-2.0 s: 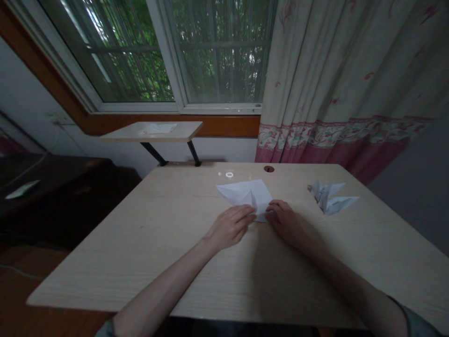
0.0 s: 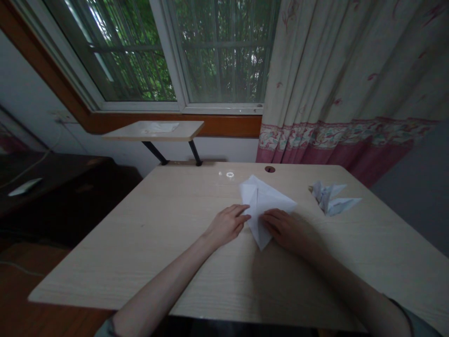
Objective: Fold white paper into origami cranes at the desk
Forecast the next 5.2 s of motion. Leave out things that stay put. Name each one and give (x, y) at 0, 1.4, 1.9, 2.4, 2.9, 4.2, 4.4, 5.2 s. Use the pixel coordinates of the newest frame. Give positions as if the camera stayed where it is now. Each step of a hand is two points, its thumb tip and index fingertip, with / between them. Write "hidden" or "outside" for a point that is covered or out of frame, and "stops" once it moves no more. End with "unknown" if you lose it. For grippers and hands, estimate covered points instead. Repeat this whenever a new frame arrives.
left hand: (242, 221)/(252, 218) (242, 215)/(239, 216) (243, 218)/(238, 217) (243, 220)/(238, 219) (249, 231)/(241, 228) (257, 249)/(246, 234) (251, 225)/(251, 218) (245, 217)/(249, 213)
right hand: (267, 223)/(258, 221) (263, 227)/(253, 221) (264, 227)/(254, 220) (265, 226)/(254, 221) (265, 226)/(254, 220) (265, 226)/(254, 220) (265, 227)/(254, 220) (273, 215)/(266, 208)

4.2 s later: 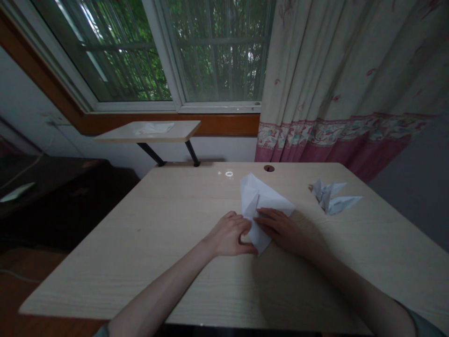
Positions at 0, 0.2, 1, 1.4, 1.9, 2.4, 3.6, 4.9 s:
white paper sheet: (262, 204) (262, 204) (257, 210) (256, 210) (255, 209) (255, 211) (251, 212) (248, 222)
left hand: (257, 250)/(246, 236) (250, 226)/(251, 218) (244, 218)/(248, 213) (245, 217)/(243, 220) (253, 234)/(245, 219) (254, 240)/(253, 213) (249, 220)/(242, 202) (235, 206)/(238, 202)
right hand: (265, 226)/(254, 220) (265, 227)/(254, 221) (273, 215)/(266, 208) (277, 210)/(273, 201) (279, 209)/(277, 198) (283, 209)/(275, 198) (277, 214)/(267, 201) (267, 229)/(255, 215)

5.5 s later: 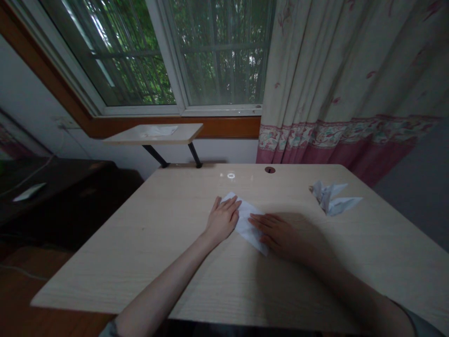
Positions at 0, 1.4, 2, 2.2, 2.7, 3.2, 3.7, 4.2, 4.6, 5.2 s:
white paper sheet: (246, 222) (254, 221) (254, 220) (254, 220) (255, 221) (256, 221) (256, 220) (257, 219) (256, 226) (254, 223)
left hand: (236, 211)/(241, 203) (250, 224)/(255, 212) (252, 227)/(255, 210) (252, 226)/(256, 210) (251, 228)/(253, 211) (252, 241)/(257, 218) (251, 234)/(253, 228) (248, 221)/(249, 220) (245, 216)/(246, 214) (237, 209)/(242, 204)
right hand: (260, 237)/(248, 222) (264, 225)/(255, 211) (260, 229)/(256, 210) (260, 230)/(256, 210) (260, 233)/(259, 209) (262, 236)/(259, 209) (262, 239)/(260, 211) (268, 222)/(261, 209) (276, 217)/(267, 210) (274, 213)/(266, 201)

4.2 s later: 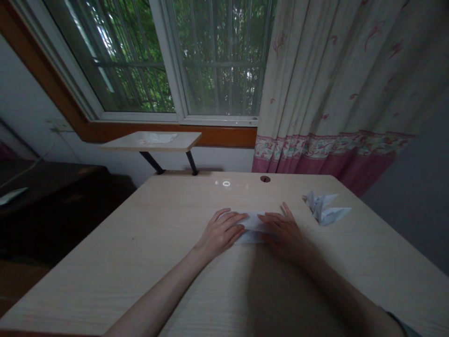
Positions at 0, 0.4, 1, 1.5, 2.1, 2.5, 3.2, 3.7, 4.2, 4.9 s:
white paper sheet: (253, 228) (251, 236) (250, 233) (249, 226) (248, 225) (249, 224) (249, 224) (249, 225) (247, 233) (241, 233)
left hand: (244, 230)/(244, 230) (241, 225)/(242, 224) (233, 219)/(238, 213) (237, 222)/(240, 206) (244, 238)/(245, 219) (245, 241)/(244, 219) (247, 250)/(245, 219) (248, 247)/(245, 219) (242, 230)/(242, 215) (240, 233)/(241, 212)
right hand: (264, 232)/(256, 218) (271, 227)/(262, 220) (269, 223)/(262, 211) (262, 225)/(259, 208) (264, 223)/(269, 206) (269, 220)/(274, 213) (275, 221)/(268, 208) (274, 235)/(268, 208) (279, 248)/(256, 216) (270, 263)/(257, 219)

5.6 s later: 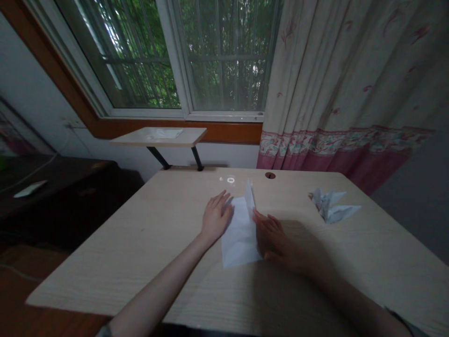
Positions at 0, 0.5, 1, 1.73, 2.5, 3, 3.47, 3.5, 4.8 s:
white paper sheet: (241, 230) (239, 233) (242, 228) (246, 226) (248, 211) (257, 213) (260, 215) stops
left hand: (230, 206)/(232, 197) (225, 202)/(227, 192) (235, 213)/(239, 206) (240, 216)/(241, 211) (247, 232)/(244, 212) (240, 212)/(237, 211) (236, 214)/(238, 209) (236, 215)/(238, 210) (242, 228)/(241, 224)
right hand: (263, 258)/(254, 220) (258, 263)/(249, 228) (257, 250)/(247, 229) (259, 256)/(250, 231) (275, 219)/(270, 215) (282, 213)/(276, 208) (286, 214)/(289, 202) (286, 214)/(291, 201) (274, 228)/(268, 228)

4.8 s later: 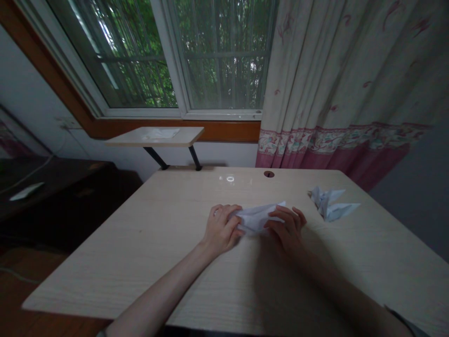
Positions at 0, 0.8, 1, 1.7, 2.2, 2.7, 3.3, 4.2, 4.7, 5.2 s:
white paper sheet: (257, 218) (263, 216) (266, 221) (260, 217) (256, 216) (257, 219) (255, 222) (253, 221) (248, 220) (247, 224)
left hand: (241, 228)/(240, 224) (242, 223)/(243, 215) (243, 223)/(243, 214) (240, 214)/(240, 207) (239, 213)/(241, 210) (237, 216)/(239, 219) (235, 227)/(241, 218) (238, 219)/(239, 202) (233, 212)/(237, 205) (236, 217)/(241, 202)
right hand: (273, 227)/(267, 227) (288, 217)/(285, 201) (288, 208)/(279, 205) (296, 221)/(275, 206) (280, 221)/(276, 209) (282, 213)/(278, 212) (277, 220)/(276, 207) (268, 223)/(268, 204) (263, 227)/(258, 209) (264, 229)/(255, 216)

